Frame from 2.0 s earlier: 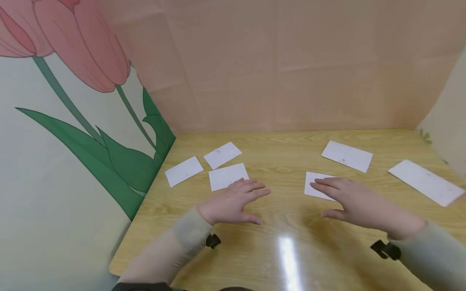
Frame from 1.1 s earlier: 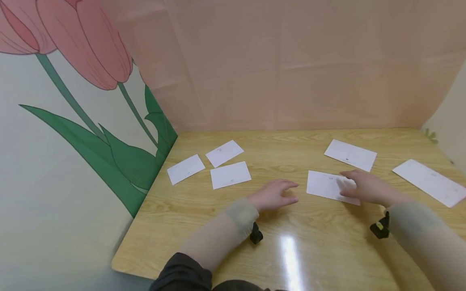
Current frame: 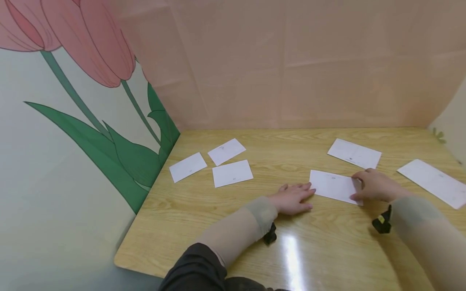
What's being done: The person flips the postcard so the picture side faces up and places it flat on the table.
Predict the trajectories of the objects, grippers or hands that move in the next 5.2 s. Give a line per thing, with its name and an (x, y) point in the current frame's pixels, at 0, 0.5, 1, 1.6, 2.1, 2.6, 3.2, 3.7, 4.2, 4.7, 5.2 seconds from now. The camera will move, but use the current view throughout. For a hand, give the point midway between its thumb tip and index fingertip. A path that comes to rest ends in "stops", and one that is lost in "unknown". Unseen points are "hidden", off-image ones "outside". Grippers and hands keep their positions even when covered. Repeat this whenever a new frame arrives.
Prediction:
red postcard with white back: (336, 187) (318, 190) (300, 193) (288, 196) (287, 198) (287, 198) (288, 195) (288, 184) (286, 182) (286, 187) (285, 190)
left hand: (324, 198) (314, 191) (295, 189) (280, 192) (279, 194) (278, 193) (278, 183) (277, 177) (277, 181) (276, 189) (277, 198)
right hand: (359, 188) (338, 190) (321, 192) (311, 193) (309, 195) (309, 195) (313, 184) (315, 177) (316, 183) (315, 192) (315, 200)

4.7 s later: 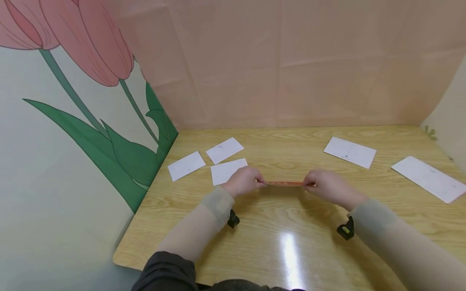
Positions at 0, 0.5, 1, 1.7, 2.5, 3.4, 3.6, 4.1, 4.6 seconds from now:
red postcard with white back: (284, 184) (283, 186) (283, 191) (283, 192) (286, 180) (283, 163) (282, 160) (282, 156) (282, 156)
left hand: (274, 187) (275, 195) (275, 203) (274, 207) (279, 197) (282, 179) (282, 176) (281, 171) (257, 168)
right hand: (312, 189) (312, 196) (311, 204) (310, 208) (304, 198) (298, 178) (297, 175) (295, 171) unknown

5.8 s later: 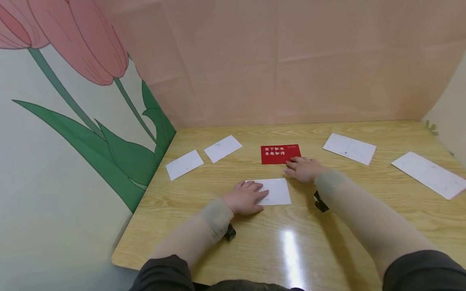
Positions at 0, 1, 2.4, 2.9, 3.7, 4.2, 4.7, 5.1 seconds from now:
dark green postcard with white back: (267, 192) (283, 202) (285, 205) stops
left hand: (276, 200) (291, 211) (276, 199) stops
right hand: (294, 167) (299, 190) (304, 199) stops

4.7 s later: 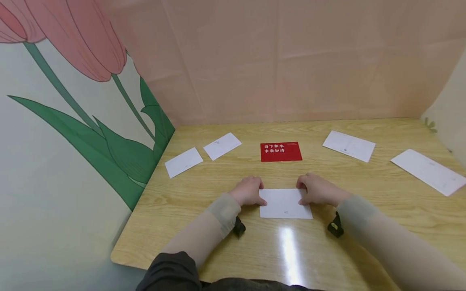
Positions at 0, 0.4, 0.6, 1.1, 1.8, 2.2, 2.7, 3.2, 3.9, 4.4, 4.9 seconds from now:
dark green postcard with white back: (285, 203) (286, 202) (285, 202) (286, 201) (282, 191) (282, 186) (283, 189) (283, 193) (282, 197) stops
left hand: (273, 197) (274, 196) (275, 195) (275, 190) (273, 182) (273, 184) (273, 193) (274, 202) (275, 210) (275, 214) (278, 217)
right hand: (306, 196) (305, 195) (305, 195) (307, 190) (308, 183) (310, 184) (312, 194) (310, 204) (309, 210) (307, 212) (303, 203)

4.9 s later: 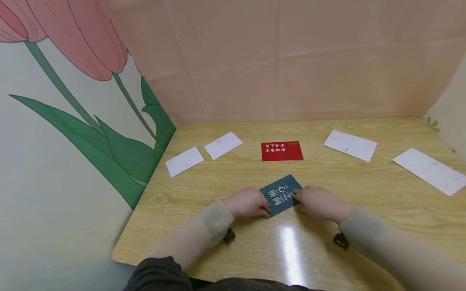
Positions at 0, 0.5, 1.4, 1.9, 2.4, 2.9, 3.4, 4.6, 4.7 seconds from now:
dark green postcard with white back: (281, 196) (281, 197) (266, 191) (253, 186) (244, 178) (243, 174) (244, 170) (252, 161) (254, 161)
white postcard with small dark mark: (351, 145) (351, 145) (351, 145) (351, 145) (351, 145) (351, 145) (351, 144) (354, 153) (353, 155)
left hand: (278, 217) (284, 221) (273, 199) (262, 193) (253, 185) (253, 181) (254, 176) (262, 168) (264, 167)
right hand: (304, 203) (300, 201) (289, 193) (315, 174) (336, 165) (354, 160) (355, 161) (362, 175) (361, 177)

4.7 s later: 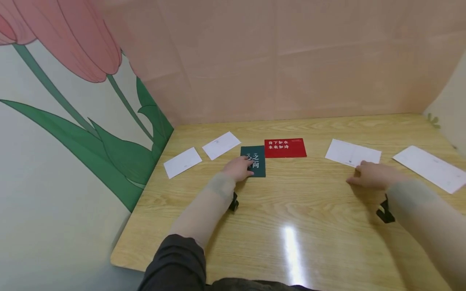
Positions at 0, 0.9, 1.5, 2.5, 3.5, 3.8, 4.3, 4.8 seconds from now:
dark green postcard with white back: (253, 161) (256, 151) stops
white postcard with small dark mark: (353, 154) (345, 170) (330, 181) (280, 190) stops
left hand: (263, 168) (265, 157) (269, 157) (272, 185) (272, 186) (272, 186) (272, 185) (271, 182)
right hand: (362, 176) (356, 194) (345, 206) (297, 218) (302, 184) stops

